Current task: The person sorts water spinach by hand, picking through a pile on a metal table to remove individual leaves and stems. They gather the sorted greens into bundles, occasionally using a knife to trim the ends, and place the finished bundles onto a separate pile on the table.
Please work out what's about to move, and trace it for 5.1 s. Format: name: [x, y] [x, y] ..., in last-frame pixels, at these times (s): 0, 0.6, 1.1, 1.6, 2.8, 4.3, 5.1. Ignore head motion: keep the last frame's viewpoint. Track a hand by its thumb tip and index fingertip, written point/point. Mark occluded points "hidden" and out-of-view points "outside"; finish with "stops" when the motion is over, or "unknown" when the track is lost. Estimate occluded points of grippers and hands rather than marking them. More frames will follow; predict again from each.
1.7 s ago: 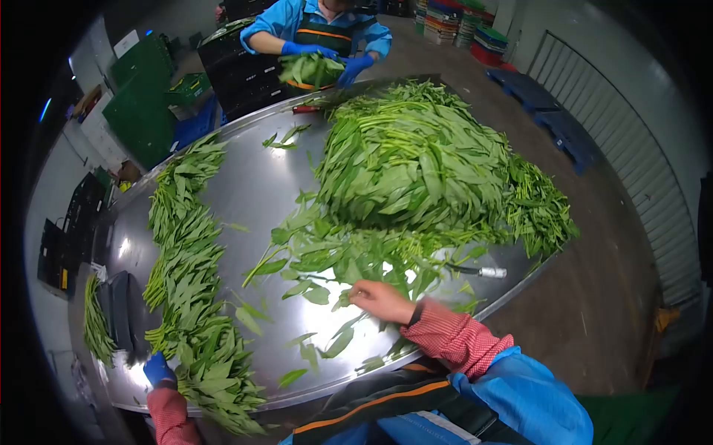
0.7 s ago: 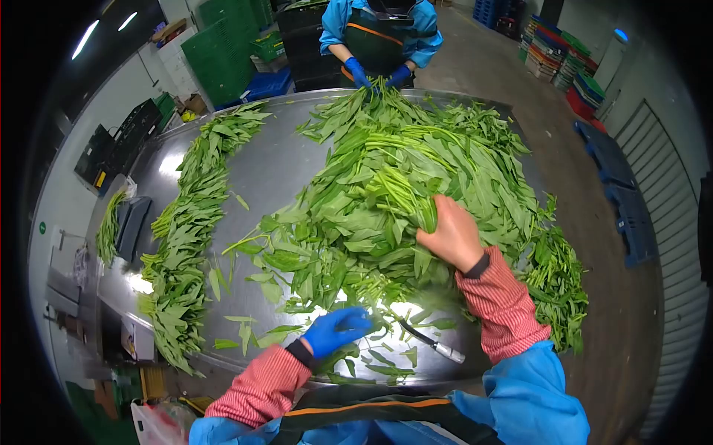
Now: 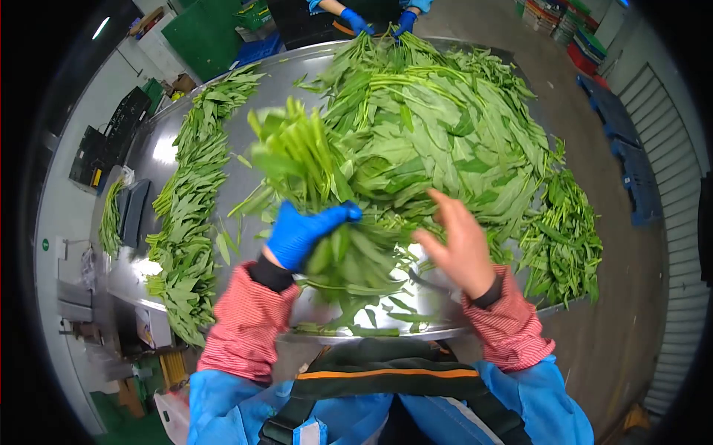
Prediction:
bunch of water spinach: [323, 206] [330, 243] [323, 242] [309, 244] [288, 263] [300, 244] [298, 260]
curved knife with silver handle: [429, 285] [437, 277] [381, 252] [433, 286] hidden [442, 290] [442, 290]
left hand: [345, 214]/[349, 201] [351, 256]/[344, 240] [353, 256]/[344, 243] [346, 248]/[337, 227] [322, 272]/[327, 248] [281, 277]/[270, 246] [273, 284]/[265, 253]
right hand: [416, 242]/[432, 203] [439, 292]/[434, 285] [389, 262]/[390, 261] [437, 304]/[445, 294] [409, 222]/[408, 221] [326, 305]/[330, 300] [322, 248]/[327, 243]

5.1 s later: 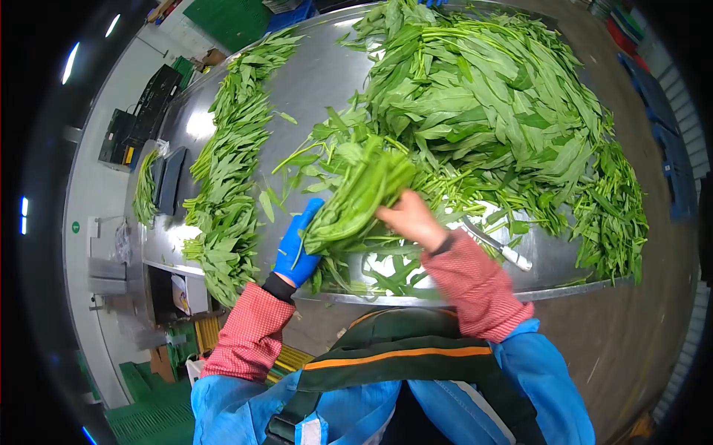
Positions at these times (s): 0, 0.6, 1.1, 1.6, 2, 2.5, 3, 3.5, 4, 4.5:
bunch of water spinach: [351, 211] [345, 221] [340, 235] [333, 235] [356, 250] [343, 227] [322, 212] [325, 215] [338, 221] [330, 219]
left hand: [323, 237]/[316, 203] [323, 263]/[324, 233] [309, 284]/[309, 259] [310, 290]/[319, 255] [325, 295]/[332, 256] [301, 245]/[308, 213] [270, 234]/[286, 203] [272, 239]/[285, 205] [284, 243]/[298, 208] [301, 244]/[293, 215]
right hand: [380, 196]/[385, 193] [390, 200]/[394, 174] [401, 185]/[398, 148] [386, 229]/[369, 206] [415, 211]/[409, 199] [416, 181]/[414, 162] [405, 191]/[425, 175] [428, 163]/[431, 164] [433, 175]/[434, 167] [420, 153]/[418, 148]

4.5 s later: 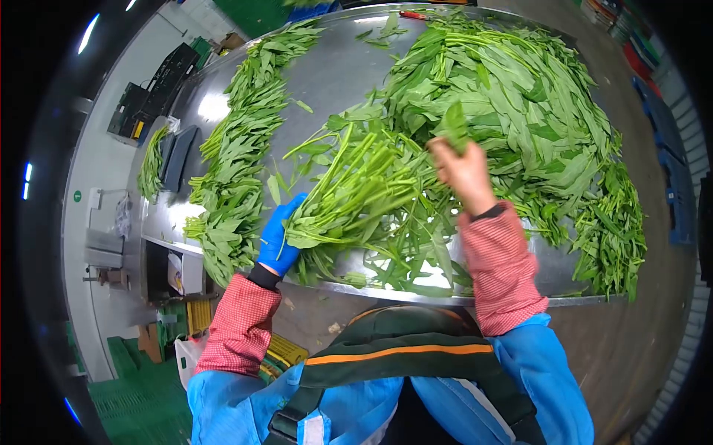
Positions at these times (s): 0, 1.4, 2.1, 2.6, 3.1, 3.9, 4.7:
bunch of water spinach: [340, 206] [350, 206] [345, 210] [343, 208] [333, 210] [335, 223] [316, 226]
left hand: [308, 228]/[304, 198] [304, 226]/[314, 193] [325, 232]/[319, 204] [334, 238]/[325, 207] [321, 250]/[320, 223] [324, 263]/[327, 249] [307, 269]/[320, 255]
right hand: [435, 150]/[433, 145] [396, 182]/[411, 195] [413, 177]/[415, 166] [376, 202]/[385, 186] [428, 180]/[435, 157] [422, 156]/[424, 163] [393, 201]/[385, 178]

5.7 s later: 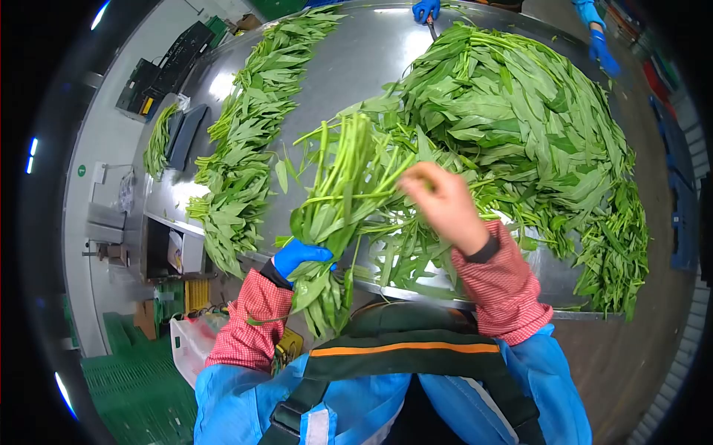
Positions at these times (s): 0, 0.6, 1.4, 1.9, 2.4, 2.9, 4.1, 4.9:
bunch of water spinach: [334, 217] [347, 214] [345, 195] [353, 198] [352, 193] [310, 206] [410, 177] [369, 206]
left hand: [327, 255]/[337, 240] [335, 252]/[338, 221] [319, 224]/[311, 195] [338, 228]/[333, 201] [333, 218]/[325, 193] [305, 220]/[324, 219] [339, 252]/[329, 219] [348, 261]/[368, 255]
right hand: [409, 181]/[411, 184] [395, 200]/[395, 199] [431, 173]/[438, 181] [385, 184]/[394, 181] [447, 170]/[447, 173] [418, 215]/[417, 211] [435, 98]/[435, 69] [377, 274]/[386, 273]

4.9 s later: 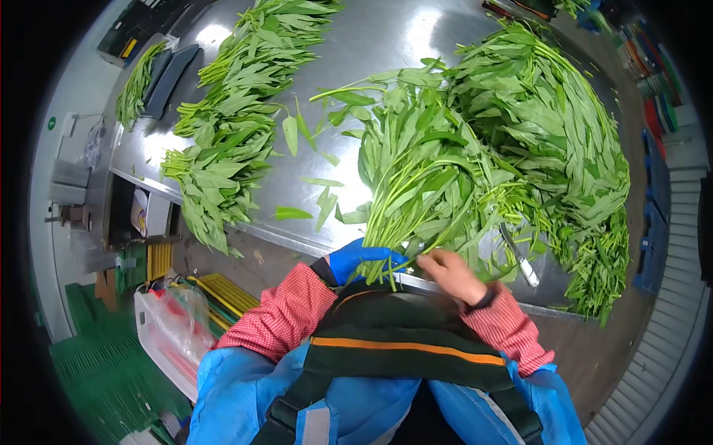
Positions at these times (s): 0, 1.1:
bunch of water spinach: [412, 189] [396, 207]
left hand: [388, 250]/[401, 243] [378, 272]/[383, 265]
right hand: [415, 265]/[419, 263] [384, 269]/[382, 260]

